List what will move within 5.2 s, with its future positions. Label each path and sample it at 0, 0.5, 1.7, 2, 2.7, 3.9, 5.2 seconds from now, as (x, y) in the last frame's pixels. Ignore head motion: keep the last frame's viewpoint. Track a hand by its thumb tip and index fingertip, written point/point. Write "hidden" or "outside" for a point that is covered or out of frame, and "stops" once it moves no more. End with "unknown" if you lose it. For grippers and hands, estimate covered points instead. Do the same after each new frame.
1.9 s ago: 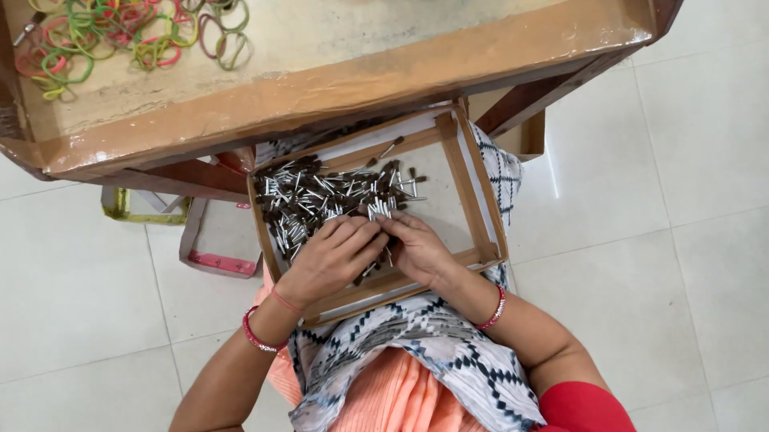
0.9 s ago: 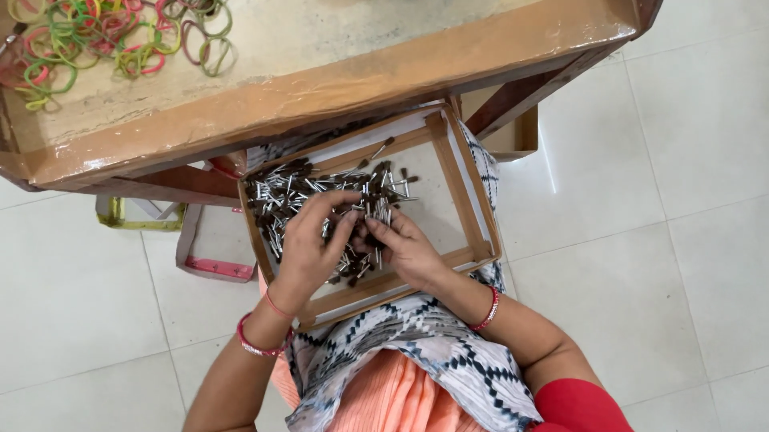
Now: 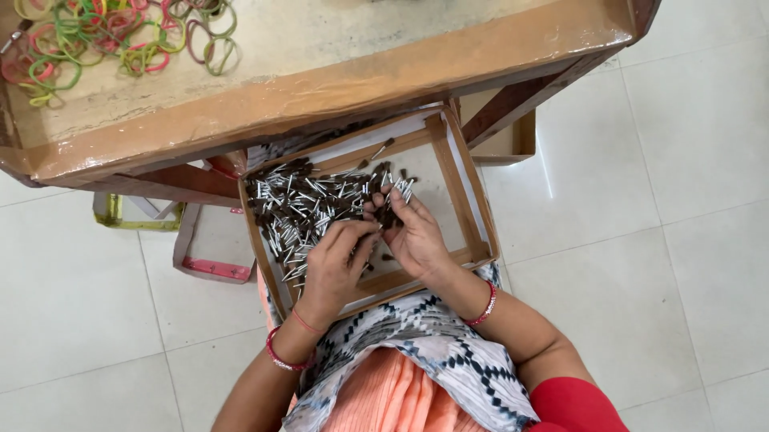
bundle of small metal-stemmed brushes: (394, 202) (374, 218) (390, 226) (379, 236) (382, 217) (377, 213) (393, 199)
left hand: (371, 237)/(371, 224) (374, 243)/(367, 187) (297, 167)/(298, 162) (322, 208)/(324, 186) (337, 230)/(342, 212) (359, 233)/(364, 215) (370, 232)/(360, 219)
right hand: (400, 192)/(385, 190) (376, 222)/(359, 220) (386, 225)/(376, 228) (382, 220)/(362, 230) (376, 221)/(366, 215) (381, 209)/(372, 211) (393, 195)/(379, 197)

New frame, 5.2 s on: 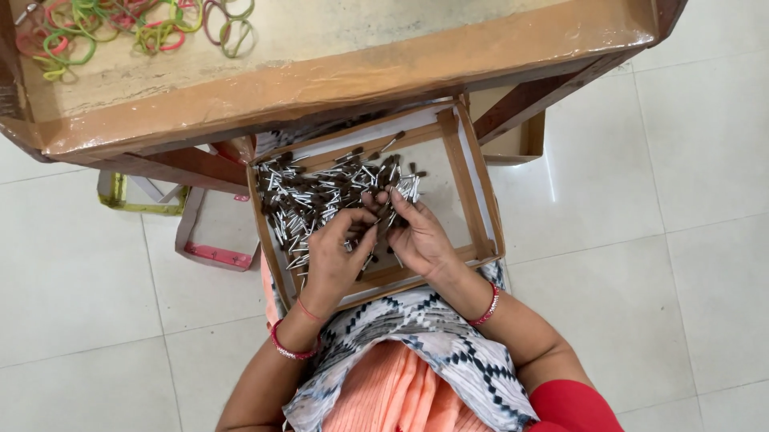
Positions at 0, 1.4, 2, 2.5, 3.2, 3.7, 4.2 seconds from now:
bundle of small metal-stemmed brushes: (401, 199) (375, 230) (387, 226) (383, 244) (383, 237) (378, 229) (383, 237)
left hand: (378, 230)/(369, 217) (380, 263)/(377, 199) (384, 264)/(390, 200) (388, 266)/(398, 223) (290, 181)/(300, 171) (360, 267)/(366, 244) (314, 203)/(315, 191)
right hand: (402, 195)/(387, 197) (369, 238)/(360, 233) (378, 229)/(368, 222) (378, 244)/(369, 226) (369, 242)/(371, 251) (375, 228)/(366, 231) (371, 242)/(365, 239)

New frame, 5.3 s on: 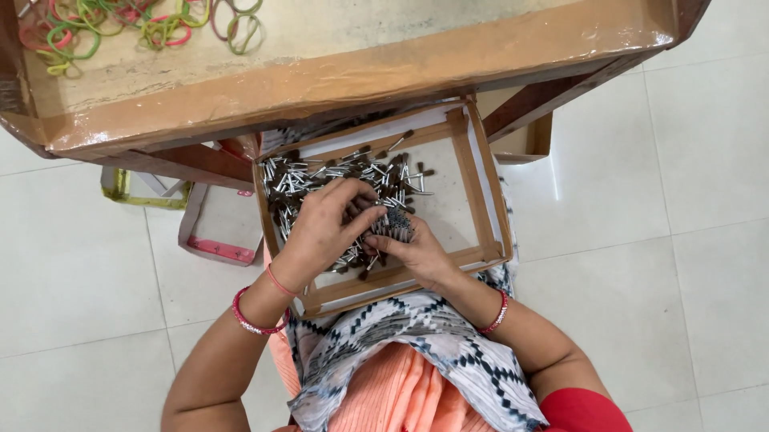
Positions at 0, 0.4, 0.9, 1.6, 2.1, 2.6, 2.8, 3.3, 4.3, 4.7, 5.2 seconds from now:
bundle of small metal-stemmed brushes: (393, 228) (391, 227) (393, 212) (411, 204) (394, 234) (400, 230) (397, 226) (387, 221) stops
left hand: (377, 208)/(370, 195) (377, 218)/(377, 209) (371, 249)/(383, 230) (363, 232)/(356, 224) (393, 265)/(400, 209) (290, 194)/(283, 179) (286, 196)/(282, 187) (319, 210)/(314, 199) (261, 192)/(274, 172) (275, 184)/(283, 178) (353, 258)/(372, 239)
right hand: (372, 240)/(370, 227) (370, 238)/(370, 226) (390, 216)/(380, 211) (402, 206)/(394, 197) (383, 240)/(375, 223) (381, 232)/(380, 238) (380, 227)/(377, 229) (375, 218)/(369, 218) stops

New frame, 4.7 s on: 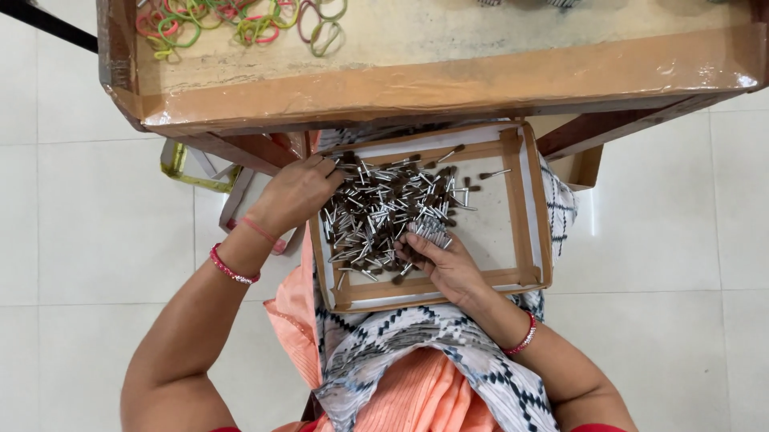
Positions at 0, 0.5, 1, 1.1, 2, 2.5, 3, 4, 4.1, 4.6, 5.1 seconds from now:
left hand: (324, 189)/(332, 183) (393, 265)/(413, 248) (390, 225)/(391, 214) (393, 227)/(394, 217) (404, 232)/(413, 211) (404, 241)/(424, 215) (401, 237)/(411, 208) (411, 241)/(408, 218) (425, 264)/(420, 199) (407, 249)/(409, 208) (340, 171)/(351, 148)
right hand: (415, 238)/(409, 232) (415, 233)/(410, 227) (416, 236)/(412, 226) (416, 237)/(413, 225) (413, 245)/(410, 233) (405, 253)/(405, 240) (410, 249)/(405, 231) (421, 245)/(414, 231) (420, 248)/(413, 232) (415, 253)/(409, 245) (412, 251)/(408, 246)

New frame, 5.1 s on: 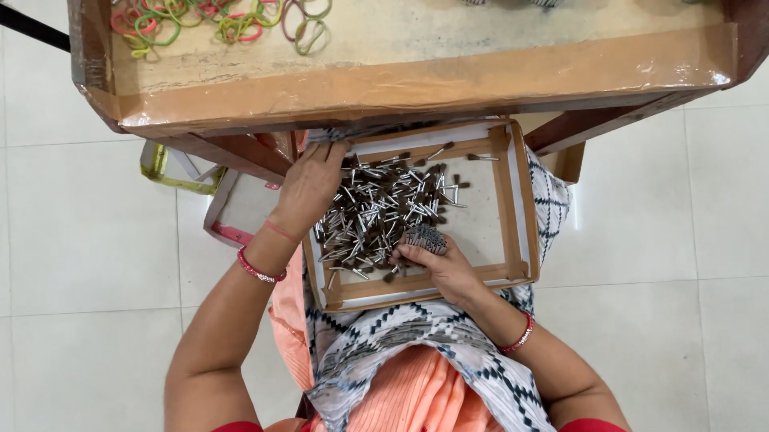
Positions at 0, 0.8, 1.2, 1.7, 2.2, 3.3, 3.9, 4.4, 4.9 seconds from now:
bundle of small metal-stemmed brushes: (423, 242) (431, 226) (433, 230) (433, 242) (444, 238) (435, 234) (459, 238) (447, 234) (472, 231)
left hand: (333, 168)/(344, 144) (400, 258)/(418, 243) (395, 238)/(401, 227) (418, 270)/(438, 221) (388, 186)/(387, 173) (421, 263)/(425, 226) (399, 217)/(403, 197) (418, 237)/(417, 219) (407, 210)/(421, 203)
right hand: (406, 248)/(401, 244) (421, 228)/(416, 222) (417, 236)/(412, 226) (415, 247)/(410, 232) (432, 236)/(424, 232) (423, 238)/(418, 226) (440, 243)/(437, 235) (435, 233)/(429, 224) (455, 231)/(456, 224)

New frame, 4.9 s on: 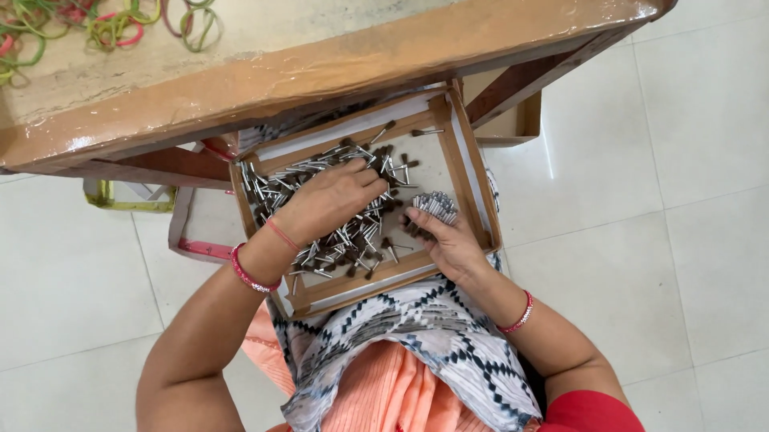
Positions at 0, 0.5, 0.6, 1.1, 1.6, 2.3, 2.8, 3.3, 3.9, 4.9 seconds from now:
bundle of small metal-stemmed brushes: (433, 211) (405, 215) (404, 213) (412, 213) (411, 211) (401, 226) (405, 246) (417, 221) (415, 215) (407, 228)
left hand: (361, 199)/(375, 190) (375, 220)/(369, 205) (378, 222)/(373, 205) (374, 233)/(380, 212) (380, 245)/(381, 225) (376, 242)/(378, 225) (403, 275)/(420, 227) (369, 166)/(378, 147) (378, 254)/(386, 241) (362, 175)/(366, 152)
right hand: (415, 213)/(416, 206) (387, 225)/(387, 209) (387, 222)/(389, 206) (400, 207)/(393, 206) (398, 212)/(393, 207) (389, 236)/(382, 223) (386, 252)/(377, 228) (401, 221)/(397, 214) (401, 213)/(393, 210) (391, 236)/(389, 224)

